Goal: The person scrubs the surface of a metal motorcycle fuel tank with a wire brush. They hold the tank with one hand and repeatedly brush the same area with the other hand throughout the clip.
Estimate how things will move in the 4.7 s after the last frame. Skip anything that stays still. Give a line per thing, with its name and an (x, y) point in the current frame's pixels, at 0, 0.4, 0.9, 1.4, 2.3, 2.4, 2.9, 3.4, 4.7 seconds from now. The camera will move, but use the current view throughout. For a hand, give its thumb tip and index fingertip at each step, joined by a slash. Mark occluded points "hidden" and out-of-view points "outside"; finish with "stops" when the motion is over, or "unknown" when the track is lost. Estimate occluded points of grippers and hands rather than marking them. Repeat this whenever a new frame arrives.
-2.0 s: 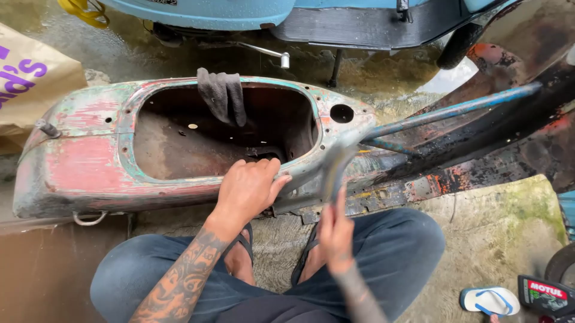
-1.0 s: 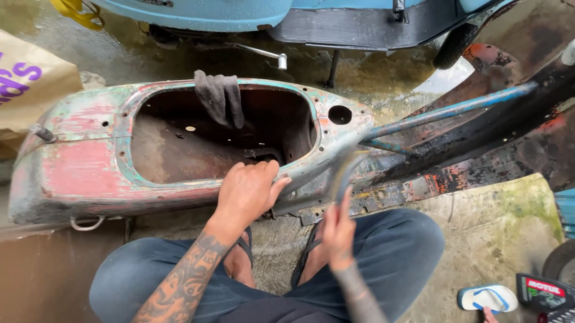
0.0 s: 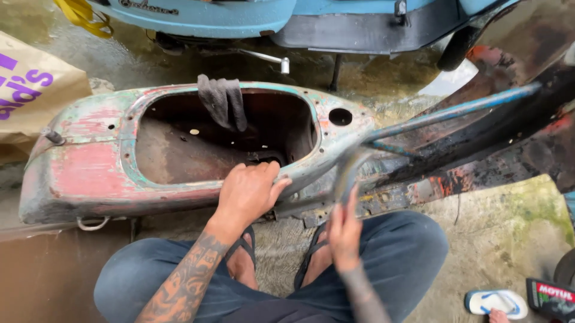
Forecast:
wire brush with red and gray handle: (345, 187) (333, 201) (333, 200) (333, 192) (325, 201) (342, 170) (349, 155) (359, 146) (331, 200)
right hand: (338, 208)/(356, 186) (325, 233)/(339, 208) (324, 231)/(339, 205) (328, 220)/(342, 197) (316, 232)/(331, 208) (334, 197)/(349, 173) (338, 185)/(357, 159) (347, 175)/(366, 153) (324, 223)/(341, 202)

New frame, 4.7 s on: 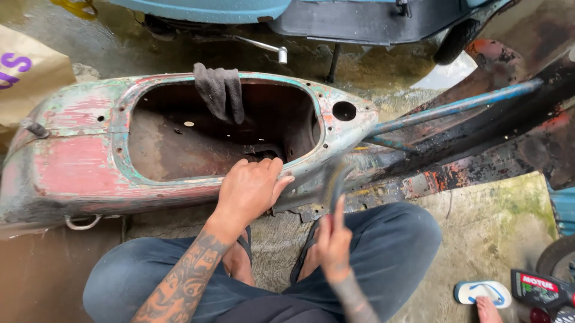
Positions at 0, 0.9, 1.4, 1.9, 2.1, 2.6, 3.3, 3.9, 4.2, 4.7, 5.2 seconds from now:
wire brush with red and gray handle: (332, 196) (340, 189) (349, 168) (361, 152) (375, 118) (425, 81) (446, 113) (447, 113) (448, 116) (439, 115) (353, 194)
left hand: (291, 179)/(270, 176) (291, 182)/(272, 175) (290, 181)/(273, 173) (291, 179)/(272, 174) (291, 179)/(273, 175) (294, 180)/(273, 175) (347, 150)/(352, 112) (358, 138)/(367, 88) (388, 106)/(403, 66) (329, 181)/(351, 159) (285, 184)/(264, 180)
right hand: (326, 219)/(342, 197) (328, 217)/(345, 193) (341, 198)/(359, 173) (350, 179)/(368, 156) (364, 152)/(384, 126) (416, 106)/(438, 78) (430, 136)/(451, 118) (432, 134)/(452, 115) (430, 136)/(456, 116) (426, 137)/(445, 116) (352, 222)/(361, 198)

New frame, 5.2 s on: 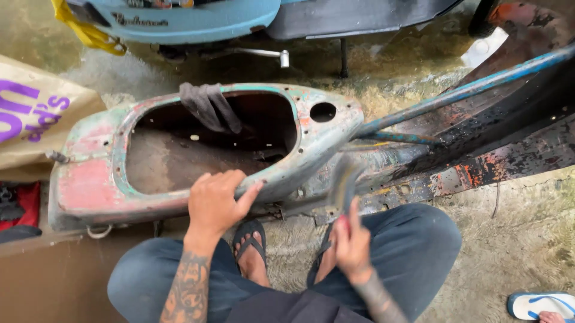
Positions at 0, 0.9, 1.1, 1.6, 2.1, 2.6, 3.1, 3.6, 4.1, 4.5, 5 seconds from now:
wire brush with red and gray handle: (344, 196) (307, 206) (337, 128) (343, 141) (335, 168) (318, 188) (332, 172) (433, 104) (431, 106) (439, 105) (434, 110)
left hand: (259, 189)/(242, 186) (254, 182)/(234, 186) (253, 184)/(234, 187) (254, 186)/(236, 189) (253, 185)/(235, 188) (253, 185)/(237, 186) (255, 186)/(237, 188) (258, 184)/(238, 187) (262, 175)/(236, 187) stops
right hand: (342, 225)/(353, 200) (299, 232)/(313, 210) (327, 161)/(346, 134) (335, 173)/(354, 147) (326, 199)/(341, 172) (311, 223)/(323, 193) (324, 201)/(339, 176) (421, 127)/(447, 104) (423, 127)/(446, 104) (428, 127)/(453, 107) (422, 129)/(449, 106)

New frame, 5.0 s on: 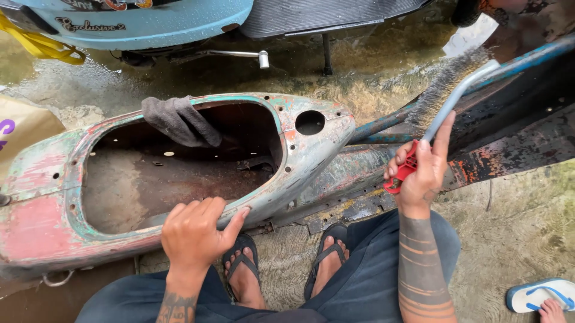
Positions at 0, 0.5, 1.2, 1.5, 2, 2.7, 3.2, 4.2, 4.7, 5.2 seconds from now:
wire brush with red and gray handle: (436, 118) (407, 148) (312, 220) (312, 216) (309, 206) (313, 202) (300, 220) (430, 145) (445, 149) (441, 145)
left hand: (246, 207)/(216, 222) (246, 216)/(219, 216) (245, 219)/(218, 220) (247, 214)/(216, 221) (246, 215)/(213, 225) (244, 220)/(219, 218) (242, 219)/(218, 220) (242, 218)/(219, 214) (246, 213)/(216, 219) (248, 208)/(215, 221)
right hand: (424, 141)/(452, 113) (387, 176)/(416, 149) (311, 245)/(324, 217) (306, 249)/(322, 223) (305, 236)/(321, 210) (302, 238)/(316, 206) (291, 256)/(305, 225) (417, 162)/(444, 140) (432, 170)/(461, 148) (429, 168)/(456, 143)

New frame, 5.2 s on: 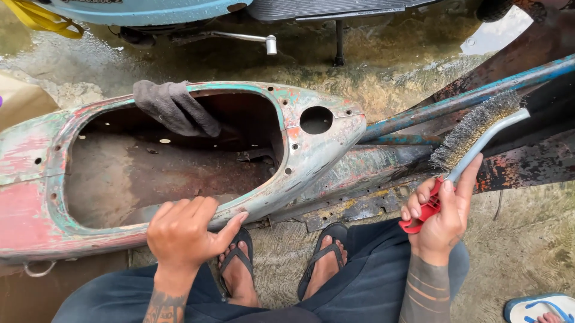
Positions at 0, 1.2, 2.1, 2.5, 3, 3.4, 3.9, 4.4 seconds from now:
wire brush with red and gray handle: (462, 158) (465, 161) (336, 202) (365, 175) (356, 181) (362, 172) (358, 172) (350, 178)
right hand: (446, 182)/(479, 156) (445, 184)/(484, 162) (321, 234)/(347, 207) (346, 200)/(379, 174) (338, 211)/(367, 184) (341, 200)/(373, 171) (339, 196)/(371, 171) (327, 207)/(358, 181)

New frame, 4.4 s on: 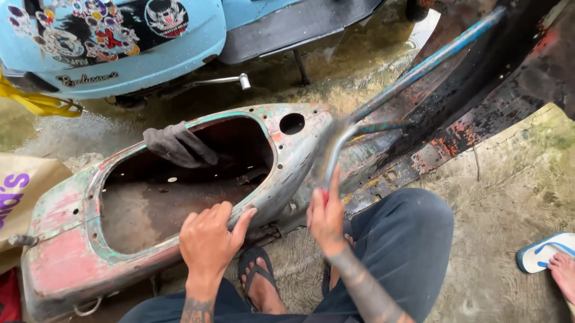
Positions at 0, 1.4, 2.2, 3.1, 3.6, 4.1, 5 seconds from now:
wire brush with red and gray handle: (331, 163) (315, 155) (283, 201) (298, 180) (330, 149) (339, 132) (326, 141)
left hand: (254, 211)/(224, 230) (228, 229)/(211, 228) (229, 229)/(209, 228) (228, 226)/(208, 228) (229, 228)/(211, 227) (230, 224)/(207, 235) (227, 229)/(208, 228)
right hand: (319, 190)/(338, 164) (315, 186)/(326, 156) (283, 232)/(291, 204) (299, 209)/(307, 185) (322, 175)/(339, 147) (331, 160)/(352, 131) (319, 168)/(336, 136)

